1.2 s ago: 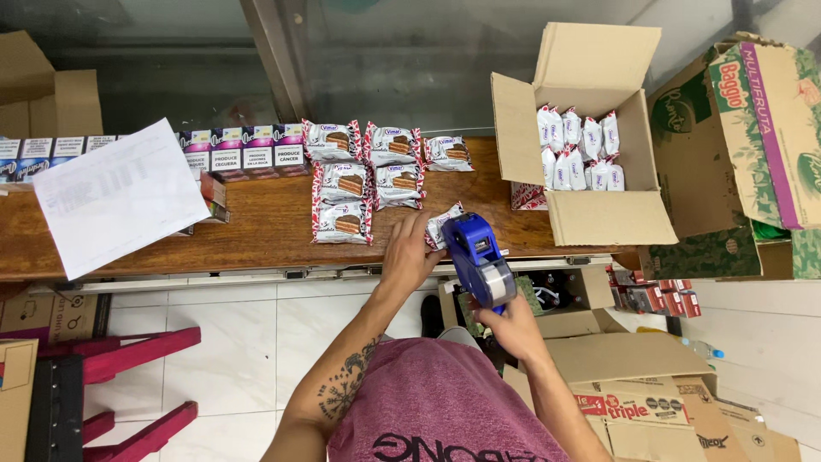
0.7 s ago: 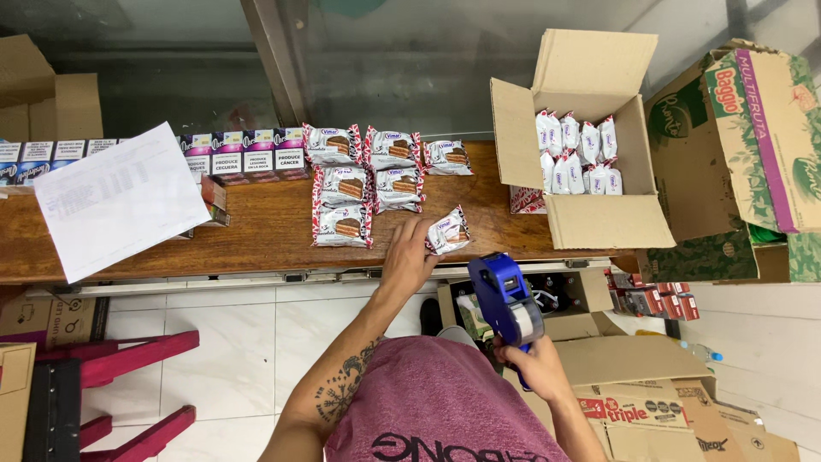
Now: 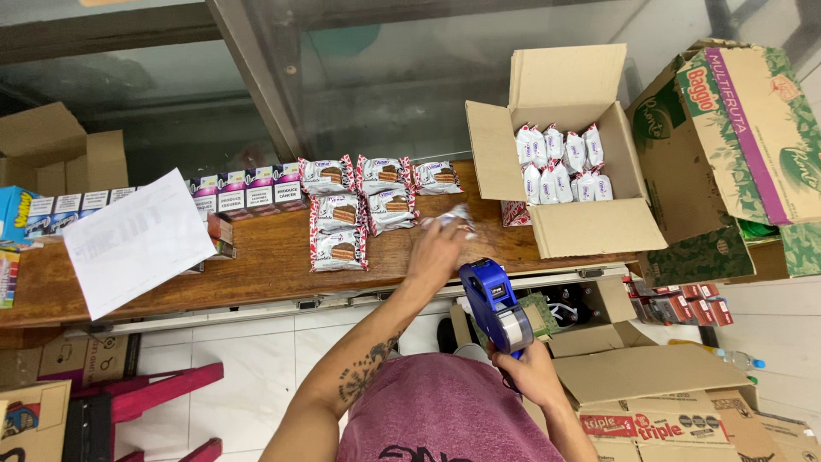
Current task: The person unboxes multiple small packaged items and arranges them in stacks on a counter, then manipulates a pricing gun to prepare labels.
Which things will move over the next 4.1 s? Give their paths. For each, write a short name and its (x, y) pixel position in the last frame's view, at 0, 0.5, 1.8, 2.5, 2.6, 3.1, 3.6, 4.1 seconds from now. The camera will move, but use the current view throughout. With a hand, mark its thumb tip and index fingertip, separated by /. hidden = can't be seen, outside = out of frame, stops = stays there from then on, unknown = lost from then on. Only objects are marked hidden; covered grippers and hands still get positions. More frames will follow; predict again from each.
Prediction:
blue pricing gun: (495, 305) (500, 303) (506, 299) (500, 300) (506, 300) (507, 298) (499, 301) (450, 293)
white and red alfajor packet: (455, 225) (439, 205) stops
white and red alfajor packet: hidden hidden hidden hidden hidden (552, 177) (428, 197) (392, 236)
left hand: (448, 256)/(461, 235) (430, 236)/(440, 213) (446, 226)/(436, 184) (536, 160)/(545, 162) (533, 159)/(545, 166) (555, 153)/(567, 154) (401, 216)/(393, 211) (386, 262)/(349, 224)
right hand: (493, 358)/(490, 352) (497, 354)/(492, 348) (504, 348)/(504, 343) (504, 352)/(501, 330) (509, 351)/(504, 328) (511, 348)/(511, 340) (485, 348)/(482, 332) (434, 338)/(430, 331)

